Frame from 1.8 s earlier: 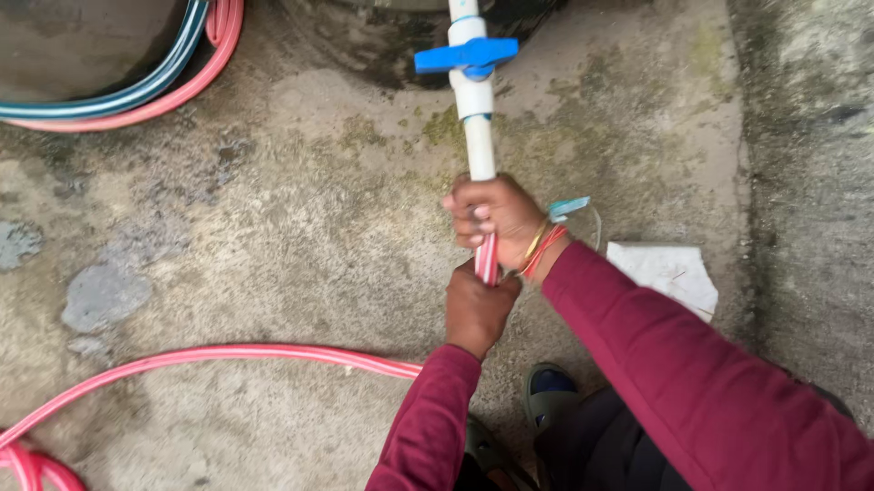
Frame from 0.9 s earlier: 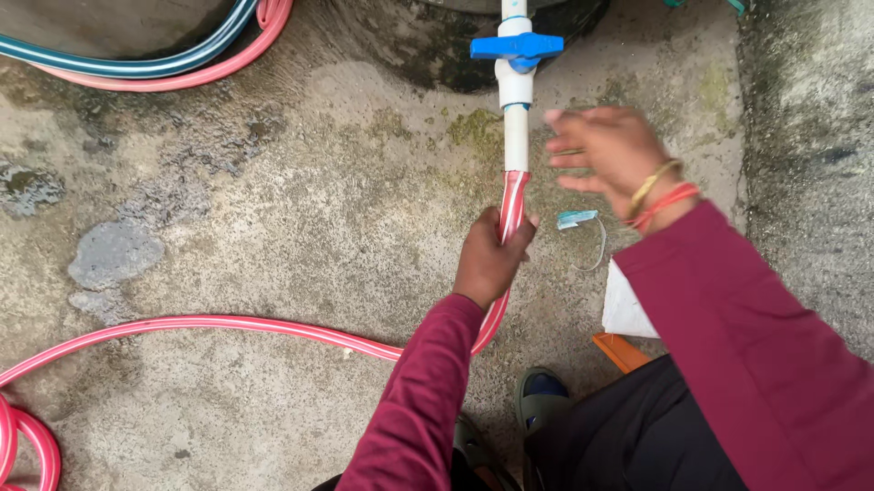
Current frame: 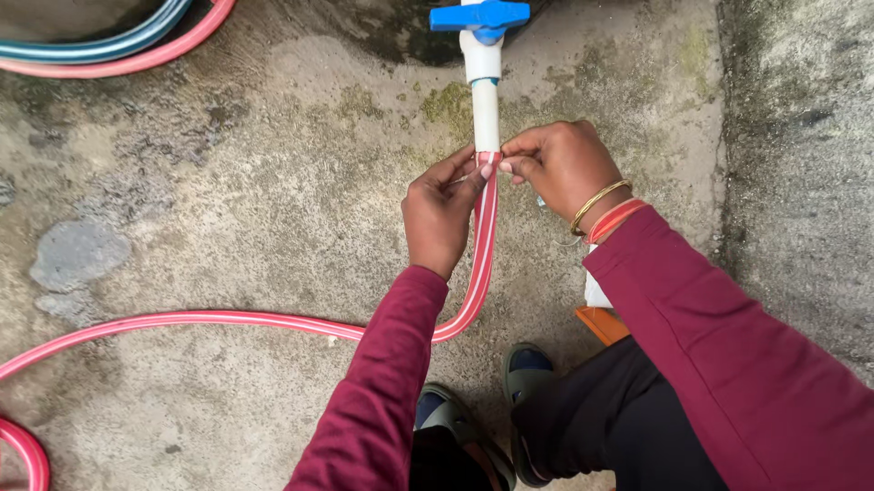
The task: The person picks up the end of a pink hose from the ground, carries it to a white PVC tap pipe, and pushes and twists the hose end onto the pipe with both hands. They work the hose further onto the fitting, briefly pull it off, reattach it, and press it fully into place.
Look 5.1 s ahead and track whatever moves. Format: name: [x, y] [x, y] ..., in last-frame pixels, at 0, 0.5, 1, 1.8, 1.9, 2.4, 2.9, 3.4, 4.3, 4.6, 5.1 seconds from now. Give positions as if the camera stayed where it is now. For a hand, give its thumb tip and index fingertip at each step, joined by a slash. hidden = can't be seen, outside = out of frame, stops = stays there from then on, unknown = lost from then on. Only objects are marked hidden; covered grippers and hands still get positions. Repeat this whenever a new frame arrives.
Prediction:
pink hose with white stripes: [266, 319] [253, 325] [259, 322] [256, 322] [259, 322] [248, 331] [284, 318] [265, 307] [239, 325] [254, 309] [250, 322]
left hand: [485, 174]/[472, 149] [472, 174]/[469, 157] [491, 221]/[490, 214] [517, 215]/[496, 213] [510, 214]/[491, 212] [503, 221]/[474, 202] [491, 249]/[483, 245] [504, 251]/[480, 251] [508, 251]/[489, 242] [494, 244]/[483, 241] [504, 237]/[496, 226]
right hand: [509, 162]/[501, 153] [493, 174]/[480, 172] [493, 153]/[469, 170] [489, 141]/[474, 155] [488, 139]/[472, 153] [445, 150]/[469, 175] [446, 131]/[468, 170] [450, 161]/[459, 164] [530, 75]/[438, 92] [456, 66]/[446, 98] [424, 111]/[438, 113]

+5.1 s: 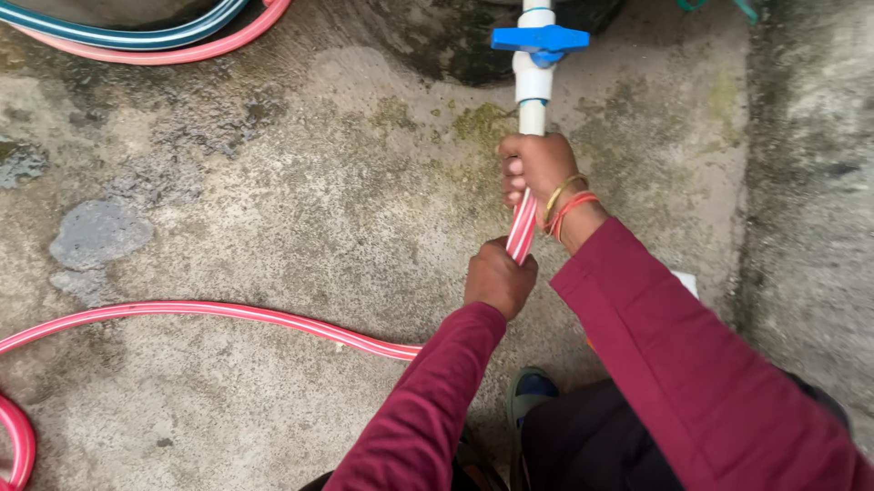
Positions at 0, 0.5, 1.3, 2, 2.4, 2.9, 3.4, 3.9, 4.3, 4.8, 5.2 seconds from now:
pink hose with white stripes: [273, 318] [247, 331] [268, 330] [279, 325] [275, 325] [275, 326] [272, 326] [272, 325] [269, 326] [213, 335] [188, 339]
blue valve handle: [541, 38] [541, 38] [541, 38] [542, 34] [543, 39] [541, 46] [539, 48] [536, 52] [532, 62] stops
left hand: [530, 258]/[522, 247] [550, 208]/[534, 214] [539, 203]/[523, 181] [533, 158]/[559, 169] [533, 158]/[560, 169] [534, 159]/[559, 169] [535, 160]/[559, 166] [535, 158]/[559, 167] [534, 158]/[558, 167] [538, 151]/[552, 155] [555, 142]/[554, 141]
right hand: [474, 125]/[486, 129] [568, 243]/[575, 230] outside/[516, 53] outside/[484, 15] [473, 5]/[490, 18] [472, 19]/[488, 24] [474, 26]/[487, 27] [477, 41]/[489, 44] [521, 114]/[505, 140] [528, 162]/[529, 167] [531, 129]/[515, 140]

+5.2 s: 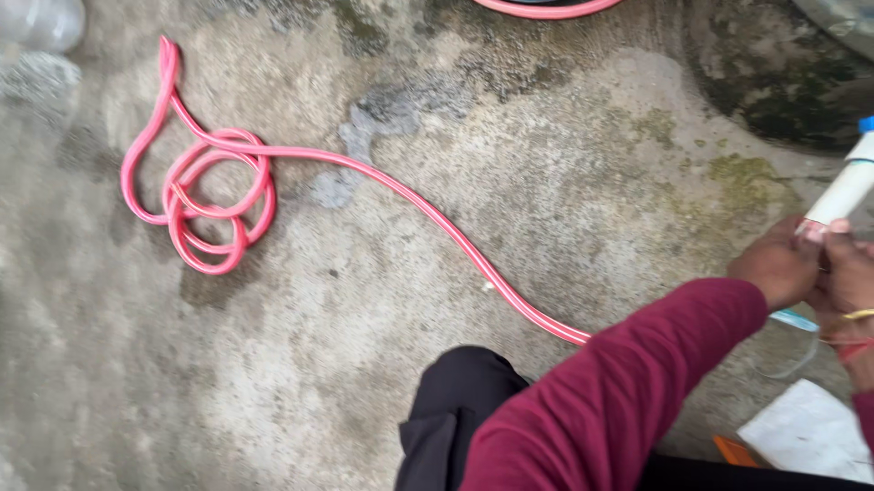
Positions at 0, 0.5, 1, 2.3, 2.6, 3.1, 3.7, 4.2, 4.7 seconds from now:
pink hose with white stripes: [423, 205] [412, 205] [412, 204] [508, 230] [518, 235] [520, 231] [485, 231] [483, 228] [476, 232]
blue valve handle: [867, 124] [867, 124] [867, 124] [867, 124] [867, 124] [867, 124] [867, 124] outside outside
left hand: [852, 211]/[842, 214] [720, 310]/[703, 257] [711, 313]/[694, 301] [692, 329]/[678, 326] [696, 330]/[680, 327] [699, 330]/[689, 326] [718, 333]/[695, 325] [725, 325]/[699, 316] [722, 324]/[699, 311]
right hand: [832, 187]/[800, 193] [785, 214]/[754, 225] [781, 195]/[743, 219] [751, 194]/[762, 215] [741, 195]/[765, 219] [743, 214]/[774, 222] outside [844, 94]/outside outside

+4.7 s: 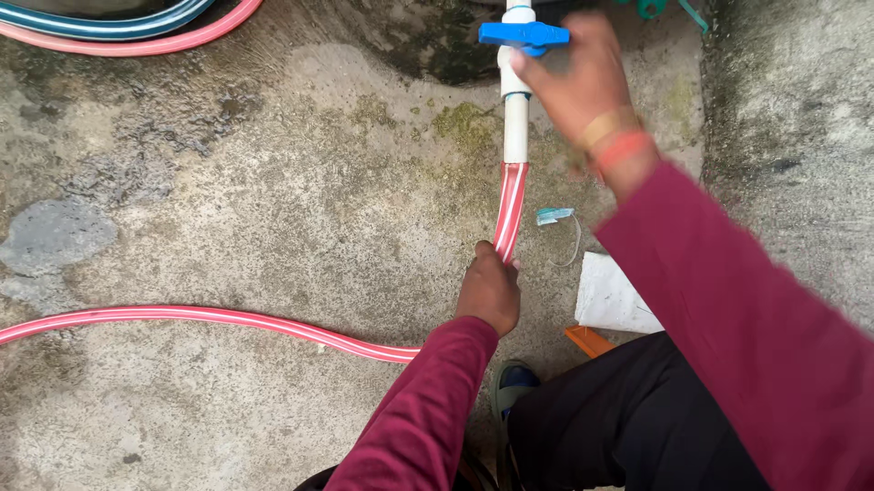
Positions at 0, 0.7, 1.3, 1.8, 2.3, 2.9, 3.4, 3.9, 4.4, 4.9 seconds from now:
pink hose with white stripes: [259, 321] [258, 319] [258, 319] [257, 317] [254, 315] [260, 307] [264, 302] [267, 302] [272, 304] [258, 293]
left hand: [514, 261]/[494, 259] [530, 259]/[509, 272] [516, 278]/[500, 275] [523, 263]/[490, 241] [525, 259]/[503, 248] [542, 255]/[516, 253] [538, 256]/[514, 253] [526, 246]/[500, 236] [515, 244]/[494, 240] [510, 240]/[490, 237]
right hand: [504, 50]/[559, 37] [473, 147]/[489, 171] [480, 223]/[480, 222] [502, 234]/[497, 214] [496, 189]/[505, 218] [502, 185]/[507, 222] [499, 179]/[501, 215] [497, 175]/[496, 206] [481, 150]/[493, 180] [468, 179]/[499, 178]

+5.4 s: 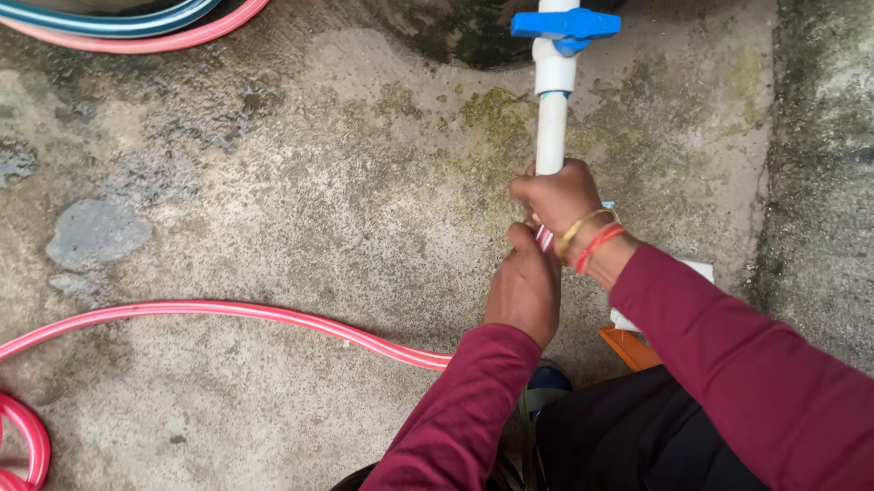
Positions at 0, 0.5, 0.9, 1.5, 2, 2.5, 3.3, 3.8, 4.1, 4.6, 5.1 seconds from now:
pink hose with white stripes: [280, 315] [276, 322] [286, 318] [282, 320] [275, 324] [287, 322] [288, 312] [283, 306] [288, 305] [259, 322] [269, 325]
left hand: [547, 251]/[525, 237] [540, 246]/[520, 238] [541, 244]/[519, 239] [545, 266]/[527, 267] [529, 261]/[522, 266] [535, 281]/[531, 272] [570, 276]/[546, 293] [541, 274]/[523, 279] [536, 268]/[521, 271] [549, 252]/[533, 241] [554, 246]/[526, 236]
right hand: [507, 184]/[520, 180] [517, 199]/[530, 187] [502, 178]/[508, 182] [503, 170]/[522, 173] [496, 195]/[534, 186] [504, 186]/[530, 185] [516, 202]/[532, 184] [545, 171]/[553, 171] [513, 178]/[547, 178] [514, 166]/[517, 168] [564, 186]/[557, 193]

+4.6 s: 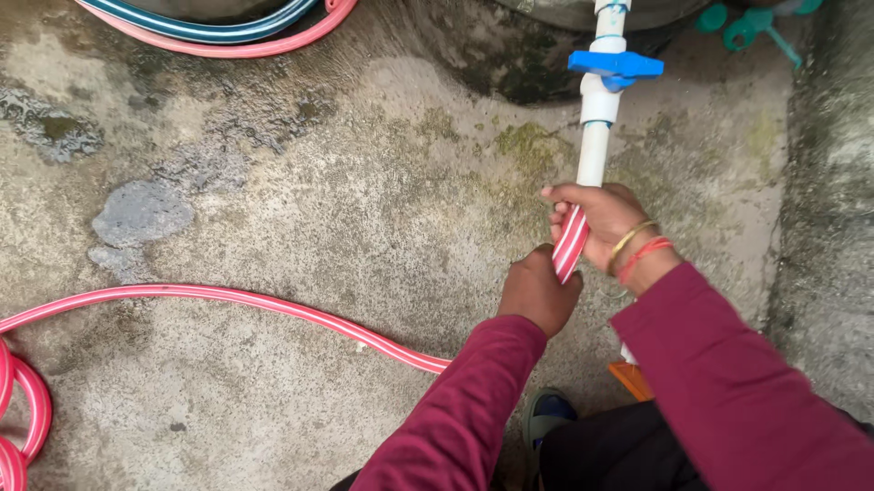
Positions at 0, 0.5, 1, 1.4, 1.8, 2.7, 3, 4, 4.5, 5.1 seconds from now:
pink hose with white stripes: [294, 310] [303, 313] [326, 307] [333, 304] [334, 302] [332, 303] [332, 301] [319, 312] [324, 303] [325, 313]
left hand: [575, 275]/[560, 264] [580, 270]/[553, 259] [579, 288]/[572, 262] [582, 296]/[580, 270] [588, 286]/[575, 267] [566, 274]/[556, 274] [565, 268]/[552, 264] [574, 268]/[545, 259] [570, 269]/[541, 255] [552, 297]/[512, 271]
right hand: [551, 191]/[553, 193] [596, 213]/[587, 220] [543, 197]/[556, 206] [545, 188]/[560, 218] [550, 214]/[560, 220] [604, 141]/[556, 166] [559, 146]/[560, 167] [593, 223]/[595, 200] [581, 208]/[580, 207] [553, 191]/[547, 210]

